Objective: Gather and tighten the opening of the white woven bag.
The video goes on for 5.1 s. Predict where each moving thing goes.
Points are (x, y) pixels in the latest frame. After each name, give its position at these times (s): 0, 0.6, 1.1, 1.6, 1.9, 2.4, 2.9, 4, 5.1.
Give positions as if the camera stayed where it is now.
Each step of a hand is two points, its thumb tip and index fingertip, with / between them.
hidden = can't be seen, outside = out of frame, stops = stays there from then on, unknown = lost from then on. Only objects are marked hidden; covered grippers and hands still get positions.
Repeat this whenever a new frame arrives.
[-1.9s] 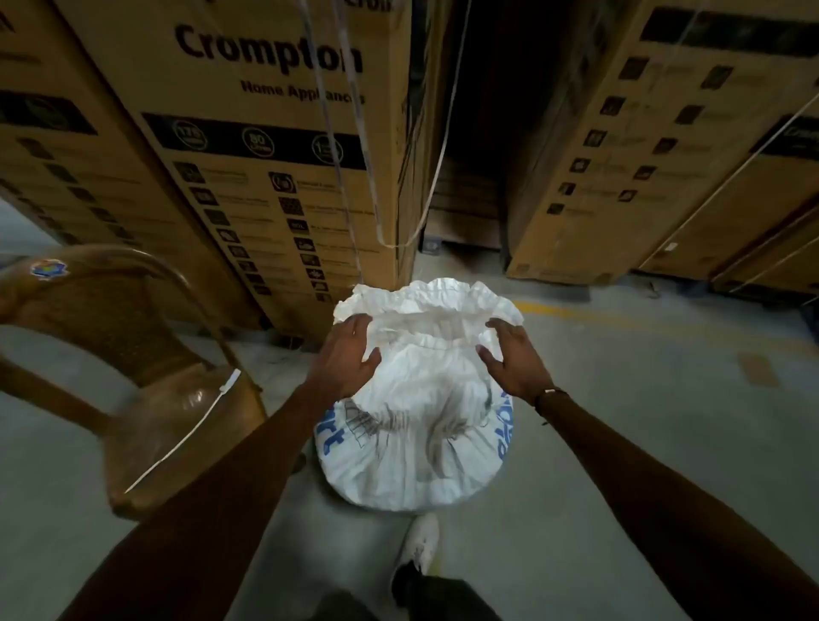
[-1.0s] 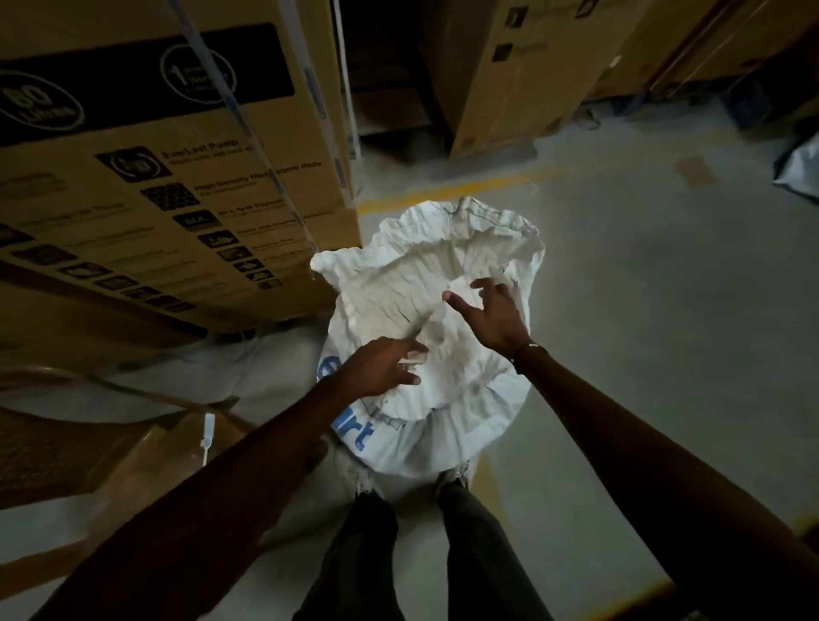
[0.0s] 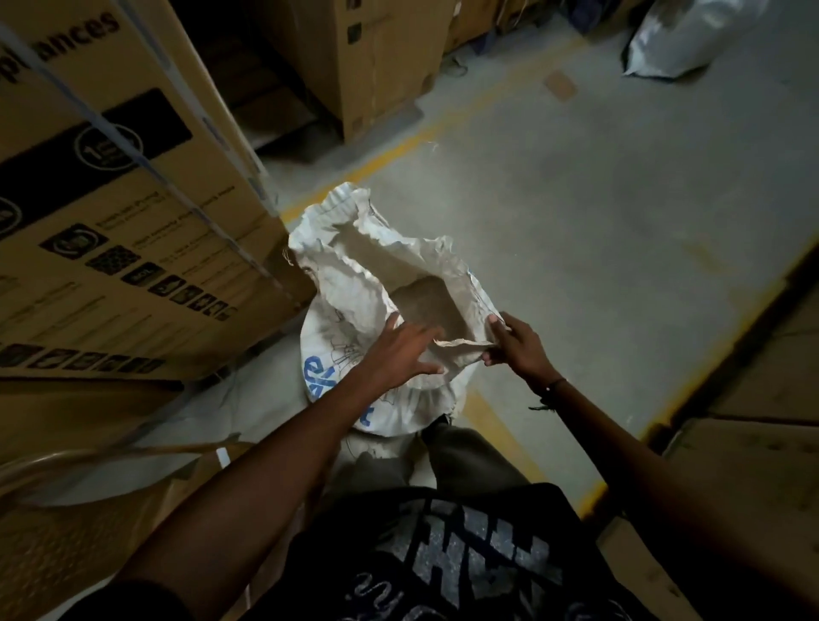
white woven bag with blue print: (386, 318) (436, 311) (457, 316) (440, 322) (429, 318) (429, 316) (429, 312) (433, 306) (415, 302)
left hand: (442, 368)/(438, 332) (507, 293)/(504, 295) (490, 295)/(488, 289) (481, 292)/(488, 260) (451, 299)/(459, 267) (467, 300)/(478, 293) (481, 292)/(480, 261) (434, 299)/(428, 283) (442, 289)/(448, 253)
right hand: (489, 317)/(494, 339) (528, 311)/(523, 306) (535, 299)/(520, 299) (479, 311)/(485, 304) (489, 305)/(500, 321) (501, 299)/(496, 302) (467, 299)/(472, 283) (474, 282)/(474, 269) (439, 286)/(455, 261)

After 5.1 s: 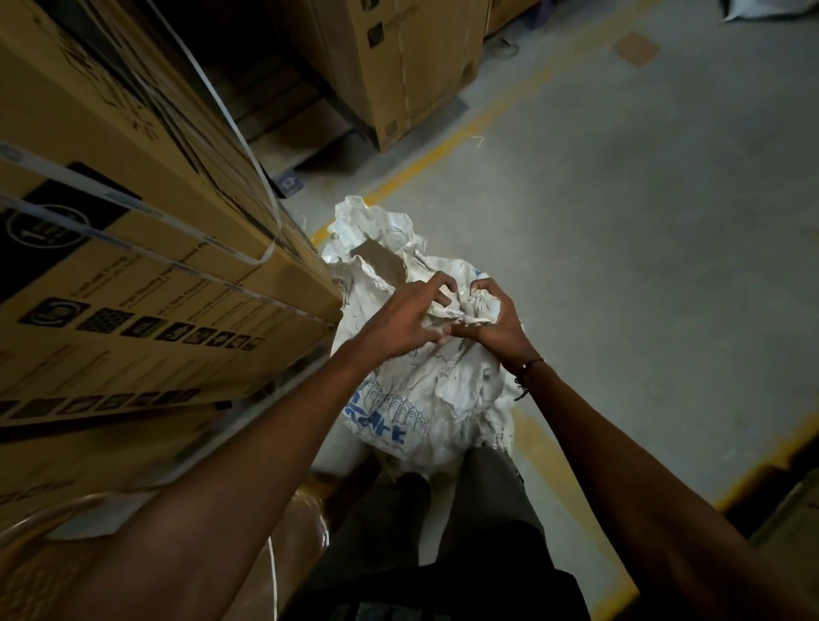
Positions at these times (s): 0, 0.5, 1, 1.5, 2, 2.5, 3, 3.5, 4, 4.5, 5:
white woven bag with blue print: (416, 352) (415, 339) (419, 335) (416, 336) (408, 329) (414, 332) (417, 333) (419, 334) (418, 340) (425, 349) (414, 356)
left hand: (446, 337)/(452, 294) (418, 316)/(420, 269) (416, 311)/(427, 277) (422, 287)/(430, 266) (374, 283)/(311, 259) (387, 279)/(332, 236) (412, 300)/(397, 259) (426, 294)/(396, 230) (437, 293)/(414, 254) (446, 291)/(422, 264) (422, 260)/(389, 259)
right hand: (444, 332)/(467, 299) (467, 348)/(472, 313) (469, 333)/(471, 290) (436, 304)/(451, 279) (455, 301)/(459, 270) (456, 298)/(463, 268) (435, 282)/(445, 232) (428, 276)/(422, 263) (418, 241)/(415, 247) (442, 236)/(437, 250) (378, 325)/(391, 273)

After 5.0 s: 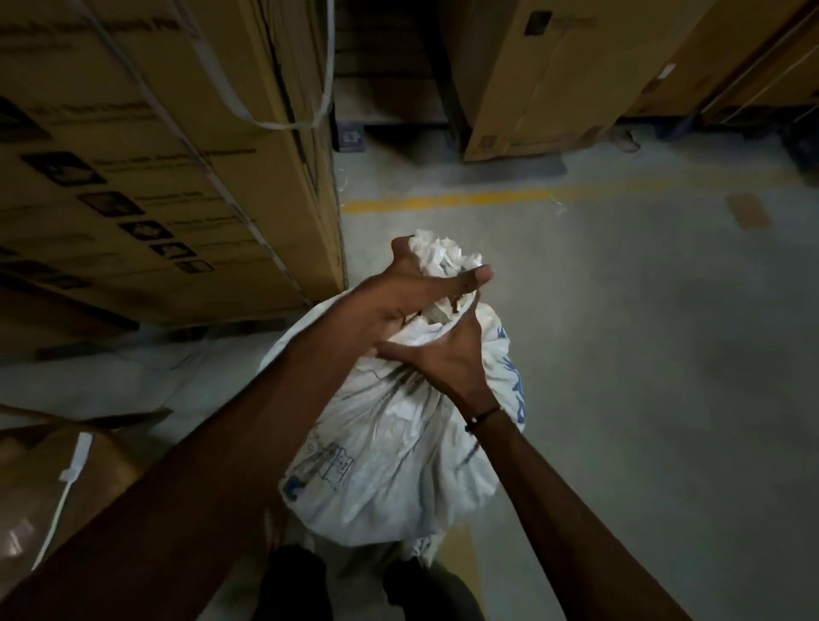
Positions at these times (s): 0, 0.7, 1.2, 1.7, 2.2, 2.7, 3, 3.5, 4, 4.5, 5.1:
white woven bag with blue print: (399, 403) (379, 405) (384, 405) (387, 405) (390, 395) (398, 386) (394, 388) (386, 387) stops
left hand: (492, 271)/(436, 249) (418, 388)/(389, 310) (428, 362)/(416, 330) (371, 395)/(385, 330) (434, 392)/(384, 326) (428, 383)/(399, 351) (417, 381)/(408, 368) (373, 390)/(378, 364) (412, 351)/(380, 328) (401, 365)/(386, 331) (430, 393)/(387, 343)
right hand: (373, 330)/(431, 268) (380, 321)/(374, 313) (380, 421)/(428, 354) (376, 364)/(401, 339) (371, 345)/(374, 338) (369, 416)/(412, 363) (352, 394)/(396, 364) (367, 371)/(407, 343) (361, 377)/(391, 346) (384, 355)/(401, 353) (374, 363)/(396, 337)

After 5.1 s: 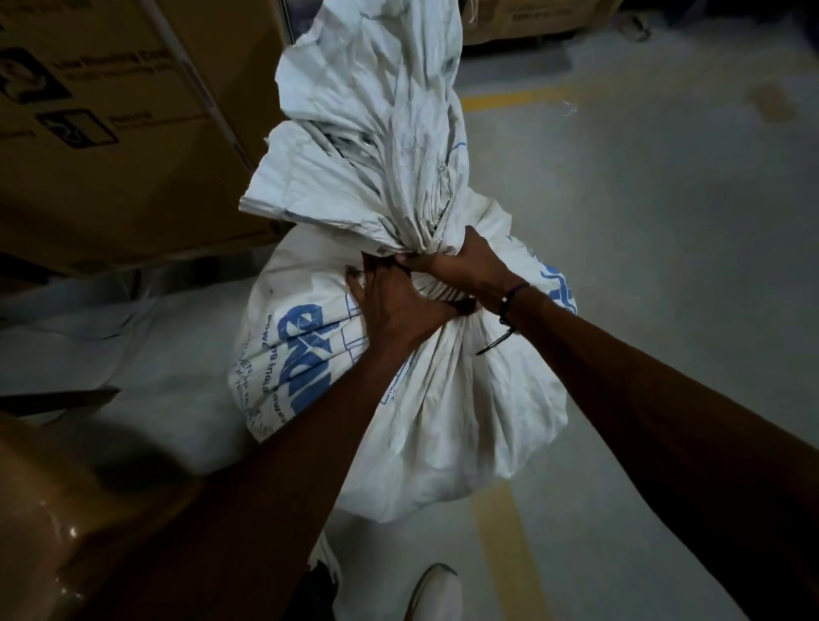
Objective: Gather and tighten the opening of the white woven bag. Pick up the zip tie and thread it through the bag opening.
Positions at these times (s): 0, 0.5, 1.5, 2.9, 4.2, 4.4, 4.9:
white woven bag with blue print: (403, 314) (408, 311) (410, 302) (417, 329) stops
white zip tie with tag: outside outside outside outside (275, 63) outside (398, 52)
left hand: (477, 296)/(401, 240) (475, 279)/(404, 237) (424, 315)/(371, 284) outside (59, 184)/(88, 246) (163, 91)/(193, 115) (247, 95)/(270, 119)
right hand: (388, 260)/(413, 229) (408, 255)/(433, 231) (433, 331)/(431, 325) outside (482, 49)/(512, 111) (504, 3)/(518, 61) (515, 64)/(521, 94)

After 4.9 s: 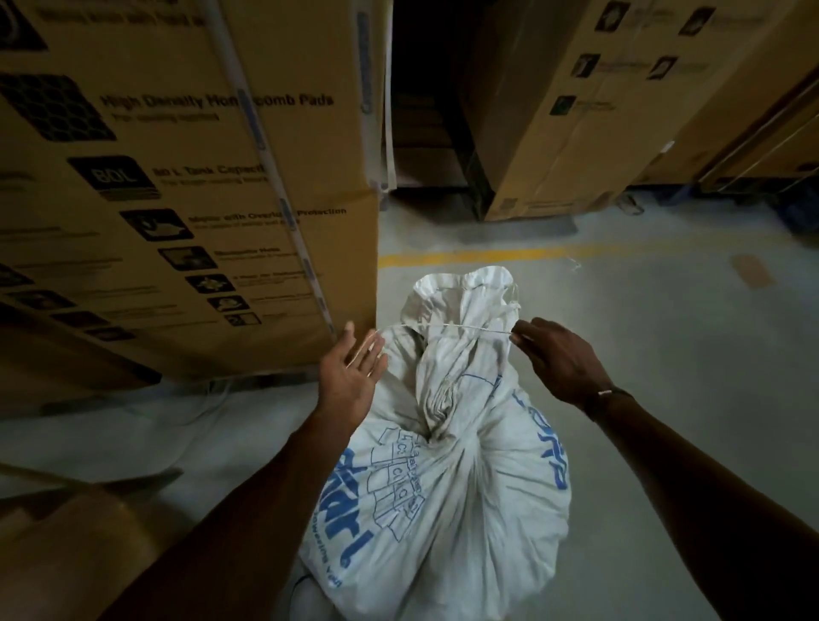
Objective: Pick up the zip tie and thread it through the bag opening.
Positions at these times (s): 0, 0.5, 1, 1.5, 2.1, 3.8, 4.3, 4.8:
white woven bag with blue print: (442, 455) (442, 455) (441, 456) (435, 453) (435, 463) (426, 444) (429, 445) (432, 442)
white zip tie with tag: (448, 325) (443, 328) (423, 275) (406, 254) (527, 317) (418, 434) (403, 426) (409, 476)
left hand: (357, 332)/(363, 332) (381, 334)/(384, 343) (483, 341)/(447, 335) (486, 363)/(459, 342) (460, 384)/(440, 370) (425, 424)/(426, 417) (413, 417)/(417, 408) (412, 480)/(408, 470)
right hand: (515, 335)/(519, 343) (524, 325)/(520, 328) (496, 327)/(491, 332) (483, 318)/(489, 337) (547, 366)/(534, 380) (472, 437)/(485, 455) (471, 427)/(497, 451) (472, 427)/(483, 451)

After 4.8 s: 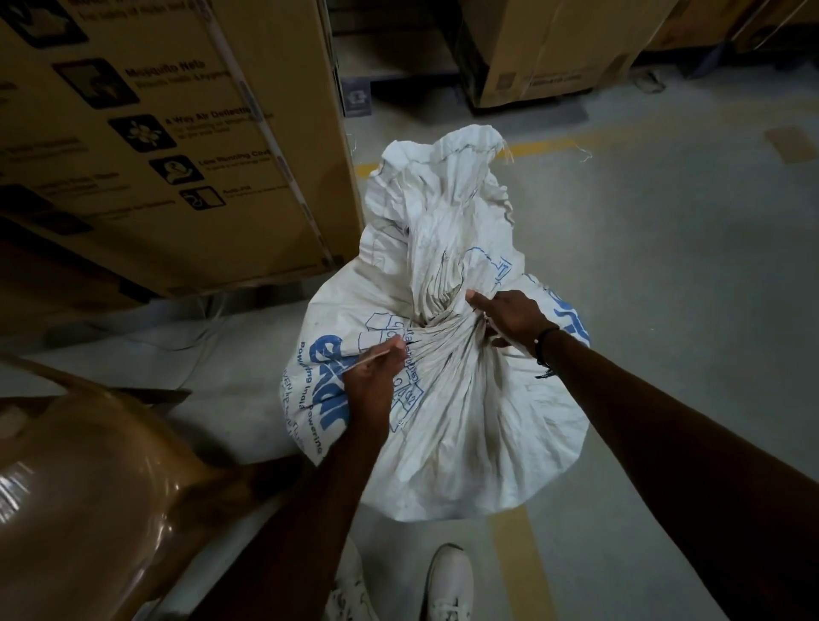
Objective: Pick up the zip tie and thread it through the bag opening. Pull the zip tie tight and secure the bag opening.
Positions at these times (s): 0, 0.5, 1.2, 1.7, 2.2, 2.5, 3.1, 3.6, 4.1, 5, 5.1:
white woven bag with blue print: (438, 346) (444, 353) (431, 367) (434, 378) (433, 388) (437, 388) (439, 398) (440, 400) (440, 402) (444, 406) (443, 411)
white zip tie with tag: (399, 343) (427, 364) (477, 352) (475, 356) (477, 363) (474, 366) (475, 379) (477, 382) (479, 384) stops
left hand: (403, 348)/(399, 340) (436, 356)/(438, 356) (453, 361)/(467, 349) (459, 350)/(448, 358) (472, 358)/(470, 356) (466, 371)/(456, 372) (461, 392)/(453, 390) (467, 390)/(460, 385) (477, 397)/(470, 381) (484, 390)/(469, 375) (482, 389)/(466, 379)
right hand: (465, 289)/(480, 319) (471, 308)/(488, 325) (484, 335)/(476, 336) (485, 358)/(474, 351) (479, 366)/(476, 356) (484, 366)/(476, 362) (487, 380)/(483, 369) (500, 377)/(485, 381) (498, 378)/(485, 377) (495, 383)/(486, 385) (495, 384)/(485, 386)

